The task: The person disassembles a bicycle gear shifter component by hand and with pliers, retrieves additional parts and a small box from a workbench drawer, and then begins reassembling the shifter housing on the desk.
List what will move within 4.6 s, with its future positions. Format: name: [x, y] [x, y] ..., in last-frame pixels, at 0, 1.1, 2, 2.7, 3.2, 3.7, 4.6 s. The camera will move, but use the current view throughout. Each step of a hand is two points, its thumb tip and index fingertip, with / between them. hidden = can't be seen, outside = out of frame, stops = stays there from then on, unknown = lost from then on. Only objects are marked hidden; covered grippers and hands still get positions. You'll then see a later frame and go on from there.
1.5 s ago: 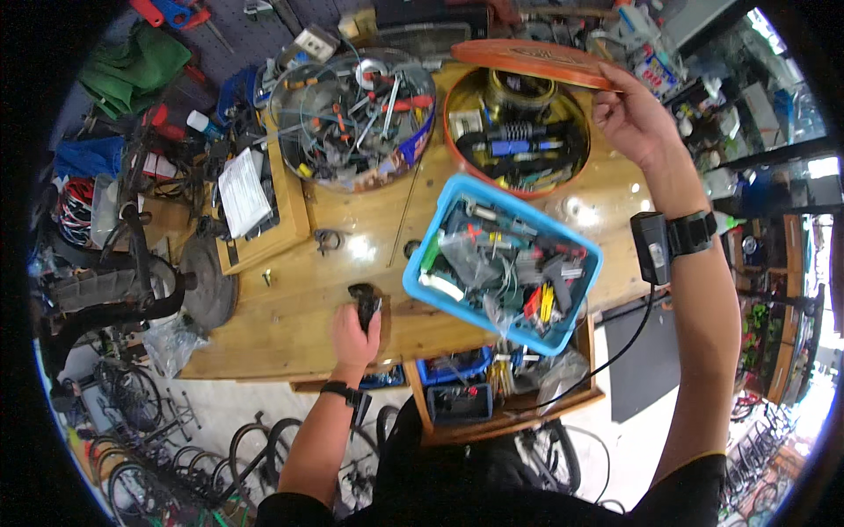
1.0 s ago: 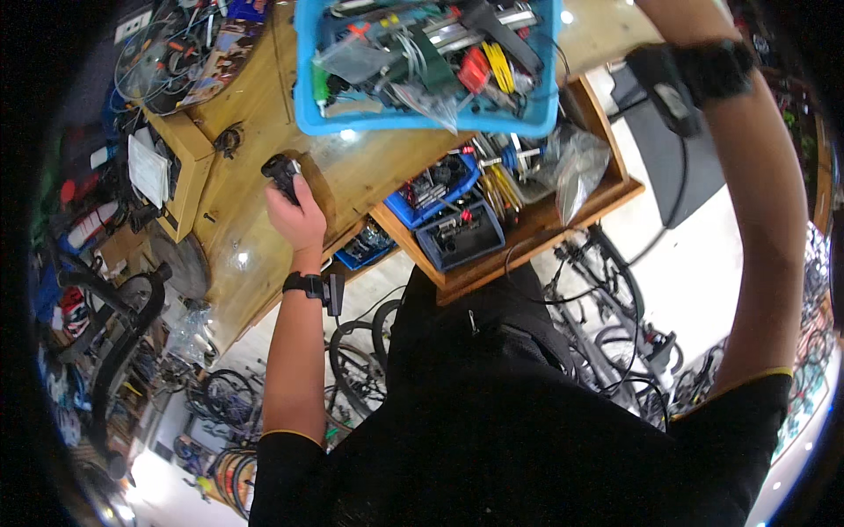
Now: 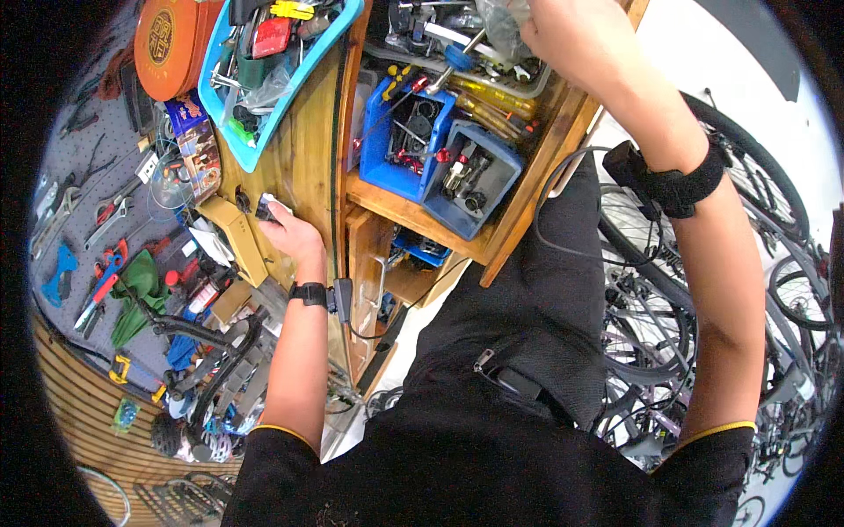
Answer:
black bicycle shifter housing: [266, 208] [274, 200] [279, 207] [288, 202] [282, 206] [278, 207] [268, 210]
clear plastic bag: [505, 26] [559, 61] [538, 6] [554, 17] stops
gray plastic parts bin: [472, 179] [425, 64] [471, 191] stops
left hand: [271, 199]/[276, 205] [282, 195]/[286, 204] [300, 192]/[301, 203] [310, 187]/[313, 199] [303, 195]/[307, 202] [301, 197]/[304, 205] [274, 201]/[277, 207]
right hand: [533, 13]/[535, 2] outside [585, 45]/outside [430, 160]/[405, 106] [377, 165]/[356, 133] [385, 149]/[383, 138] [340, 168]/[353, 153]

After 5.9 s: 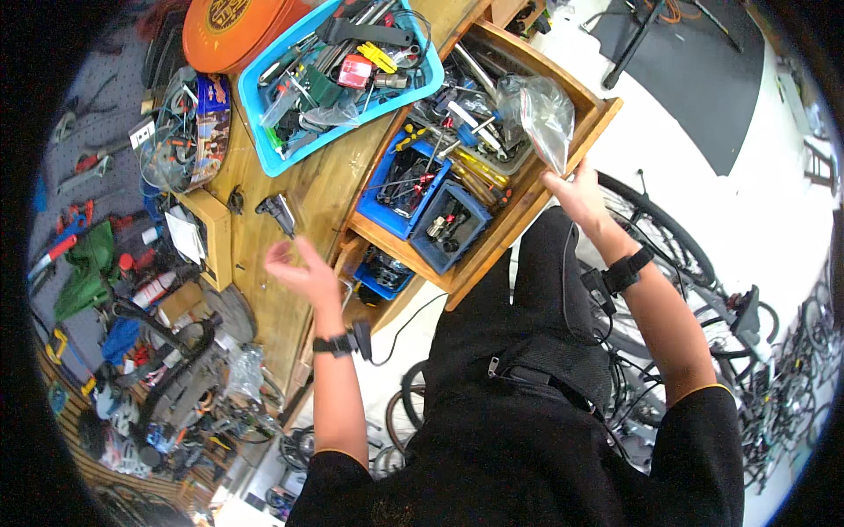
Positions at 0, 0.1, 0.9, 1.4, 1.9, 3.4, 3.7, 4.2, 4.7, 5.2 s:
black bicycle shifter housing: [277, 211] [277, 211] [277, 211] [277, 211] [277, 211] [186, 176] outside hidden hidden hidden
large wooden drawer: [477, 161] [481, 162] [480, 169] [482, 173] [438, 114] [438, 114] [438, 114] [438, 114] [438, 114] hidden
dark translucent tool case with green latch: hidden hidden [410, 116] [410, 116] [425, 112] [747, 131] [782, 142] [821, 201] [826, 180] [827, 214]
left hand: [311, 237]/[295, 243] [406, 262]/[388, 249] [507, 312]/[496, 300] [517, 305]/[500, 294] [446, 316]/[440, 311] [232, 181]/[227, 193] outside/[263, 3] outside unknown
right hand: [544, 174]/[565, 155] [543, 173]/[557, 155] [568, 215]/[571, 189] [576, 248]/[581, 242] [404, 122]/[444, 107] [759, 153]/[739, 145] [787, 171]/[767, 160] [815, 217]/[800, 212] [820, 201]/[811, 192] [819, 239]/[814, 226]

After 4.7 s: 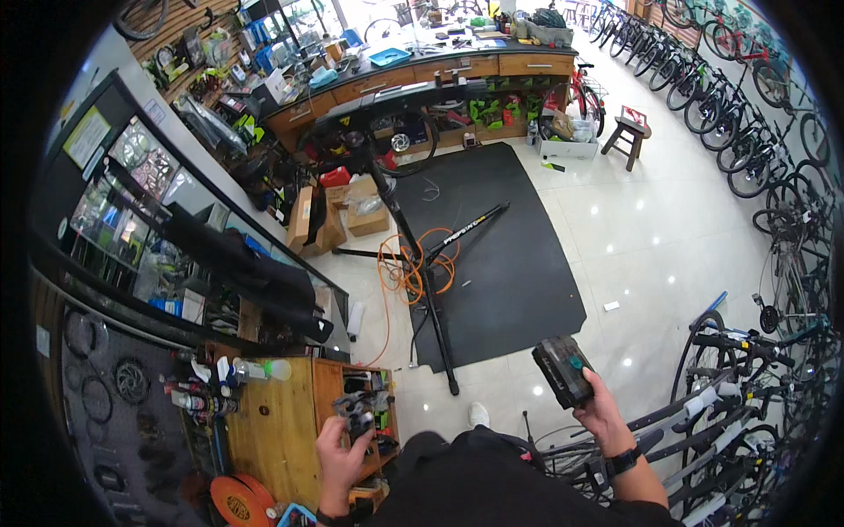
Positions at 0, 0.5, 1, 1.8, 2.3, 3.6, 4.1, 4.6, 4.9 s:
black bicycle shifter housing: [359, 411] [508, 242] [535, 121] [437, 57] [435, 54] hidden hidden hidden [433, 48]
dark translucent tool case with green latch: [564, 372] [626, 320] [643, 181] [540, 67] [509, 43] [434, 17] [435, 17] [441, 23] [434, 30]
left hand: [374, 432]/[359, 428] [509, 266]/[498, 258] [539, 139]/[532, 137] [442, 66]/[435, 66] [434, 63]/[431, 61] [430, 21]/[443, 23] [437, 22]/[447, 21] [434, 24]/[445, 28] [438, 30]/[432, 35]
right hand: [587, 371]/[577, 375] [643, 336]/[628, 340] [662, 192]/[651, 197] [553, 67]/[552, 74] [520, 44]/[521, 51] [444, 23]/[441, 21] [446, 20]/[442, 18] [443, 24]/[448, 33] [436, 31]/[441, 38]

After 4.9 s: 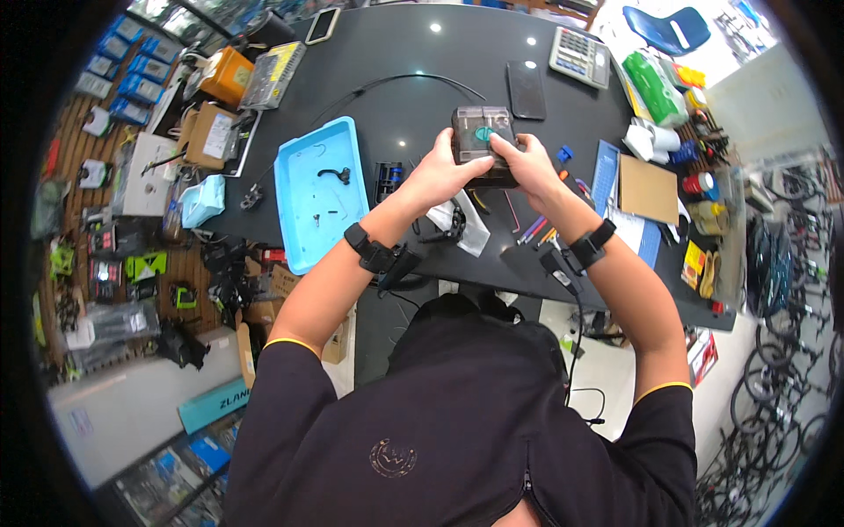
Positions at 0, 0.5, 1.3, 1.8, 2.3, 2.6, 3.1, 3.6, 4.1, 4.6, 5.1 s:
dark translucent tool case with green latch: [483, 144] [420, 118] [415, 112] [421, 113] [418, 108] [420, 108] [422, 107] [423, 111] stops
left hand: [494, 159]/[473, 134] [423, 148]/[406, 117] [397, 141]/[383, 114] [393, 142]/[382, 124] [416, 135]/[403, 131] [416, 134]/[405, 131] [421, 135]/[410, 134] [422, 134]/[412, 135] [422, 126]/[407, 125] [423, 125]/[413, 125] [428, 125]/[416, 126]
right hand: [492, 136]/[505, 139] [426, 117]/[447, 116] [438, 123]/[461, 102] [470, 127]/[480, 113] [422, 122]/[432, 119] [424, 116]/[434, 113] [429, 116]/[437, 108] [424, 111]/[437, 103] [428, 96]/[431, 95] [428, 91]/[439, 91] [424, 92]/[438, 93]

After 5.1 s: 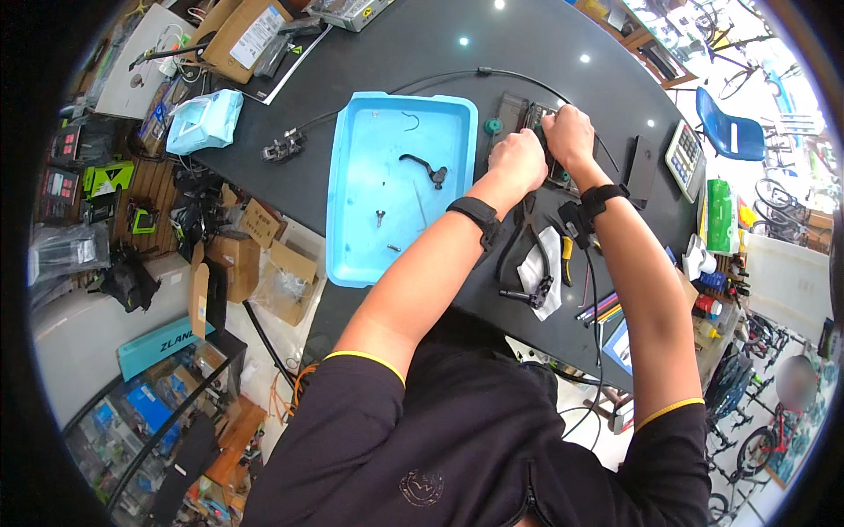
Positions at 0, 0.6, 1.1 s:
right hand: [549, 117]/[559, 124] [546, 118]/[559, 120] [542, 167]/[545, 160]

